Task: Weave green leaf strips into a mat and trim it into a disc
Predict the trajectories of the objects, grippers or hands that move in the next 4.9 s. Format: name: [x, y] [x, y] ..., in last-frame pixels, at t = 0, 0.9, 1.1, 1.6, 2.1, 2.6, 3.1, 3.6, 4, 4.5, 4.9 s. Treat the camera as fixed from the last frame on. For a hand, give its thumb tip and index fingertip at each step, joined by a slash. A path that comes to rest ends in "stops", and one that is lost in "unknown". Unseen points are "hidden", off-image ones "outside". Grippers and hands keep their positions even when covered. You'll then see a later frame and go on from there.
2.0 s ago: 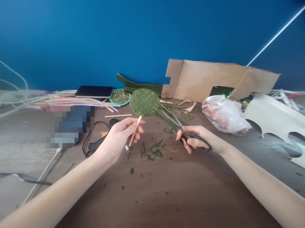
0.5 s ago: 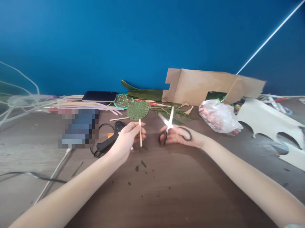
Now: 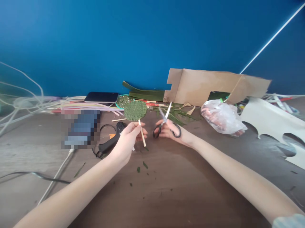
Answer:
woven green leaf disc on a stick: [135, 111] [159, 136] stops
black-handled scissors: [165, 121] [173, 121] [174, 123] [173, 125] stops
black hot glue gun: [117, 134] [117, 134] [124, 133] [121, 133] [119, 113] [136, 120] [136, 119] [139, 122] [140, 123] [135, 120] [134, 122]
left hand: [143, 126]/[144, 126] [160, 152]/[160, 159] [132, 136]/[124, 140] [115, 143]/[116, 135] [119, 117]/[118, 125] [135, 126]/[135, 132] [136, 125]/[136, 134] [140, 128]/[139, 135] [140, 130]/[141, 134] [136, 125]/[135, 134] [135, 127]/[132, 136]
right hand: [166, 120]/[158, 126] [176, 130]/[174, 125] [179, 130]/[175, 125] [172, 126]/[172, 123] [171, 122]/[171, 124] [158, 127]/[158, 123] [168, 113]/[170, 114] [165, 117]/[163, 116] [158, 127]/[160, 127] [177, 113]/[174, 111] [172, 138]/[159, 122]

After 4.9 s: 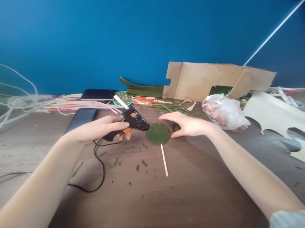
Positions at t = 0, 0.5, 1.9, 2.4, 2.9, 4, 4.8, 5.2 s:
black hot glue gun: [132, 119] [130, 119] [138, 129] [138, 133] [139, 135] [133, 131] [130, 129] [129, 130]
left hand: [131, 125]/[129, 134] [129, 125]/[128, 135] [139, 140]/[136, 141] [137, 144]/[134, 140] [139, 143]/[139, 139] [134, 139]/[133, 135] [131, 137]/[131, 134] [129, 138]/[130, 135]
right hand: [171, 135]/[158, 119] [160, 142]/[152, 127] [160, 133]/[161, 136] [161, 131]/[161, 135] stops

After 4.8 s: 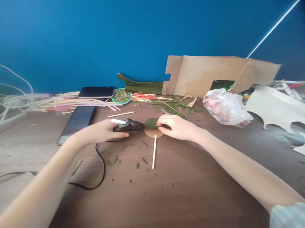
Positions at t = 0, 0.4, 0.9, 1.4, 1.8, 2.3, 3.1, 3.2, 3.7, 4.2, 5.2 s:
black hot glue gun: [129, 126] [128, 128] [124, 119] [131, 117] [131, 120] [128, 120] stops
left hand: [129, 134]/[130, 131] [127, 136]/[129, 133] [121, 126]/[123, 119] [128, 125]/[128, 118] [125, 126]/[127, 118] [147, 137]/[151, 137] [144, 135]/[151, 131] [141, 132]/[150, 128] [137, 136]/[148, 136] [140, 137]/[148, 136] [140, 138]/[149, 134]
right hand: [160, 127]/[160, 131] [159, 127]/[161, 131] [160, 128]/[161, 132] [160, 128]/[161, 132] [158, 133]/[162, 134] stops

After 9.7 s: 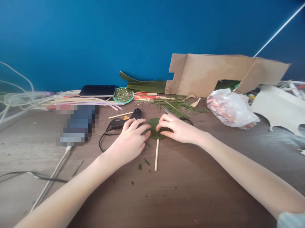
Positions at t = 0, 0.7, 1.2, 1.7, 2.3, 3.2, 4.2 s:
left hand: [140, 138]/[151, 137] [141, 138]/[152, 138] [140, 138]/[150, 136] [140, 138]/[150, 135] [138, 138]/[150, 130] [140, 141]/[151, 135] [141, 141]/[151, 136]

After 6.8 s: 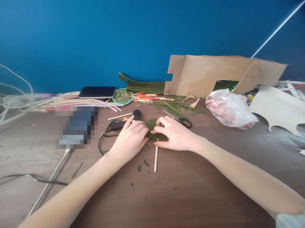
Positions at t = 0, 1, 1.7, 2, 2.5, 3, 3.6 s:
right hand: [155, 143]/[154, 135] [154, 138]/[154, 136] [154, 137]/[155, 137] [155, 135]/[155, 137] [156, 133]/[154, 136] [161, 134]/[153, 135] [157, 142]/[153, 135]

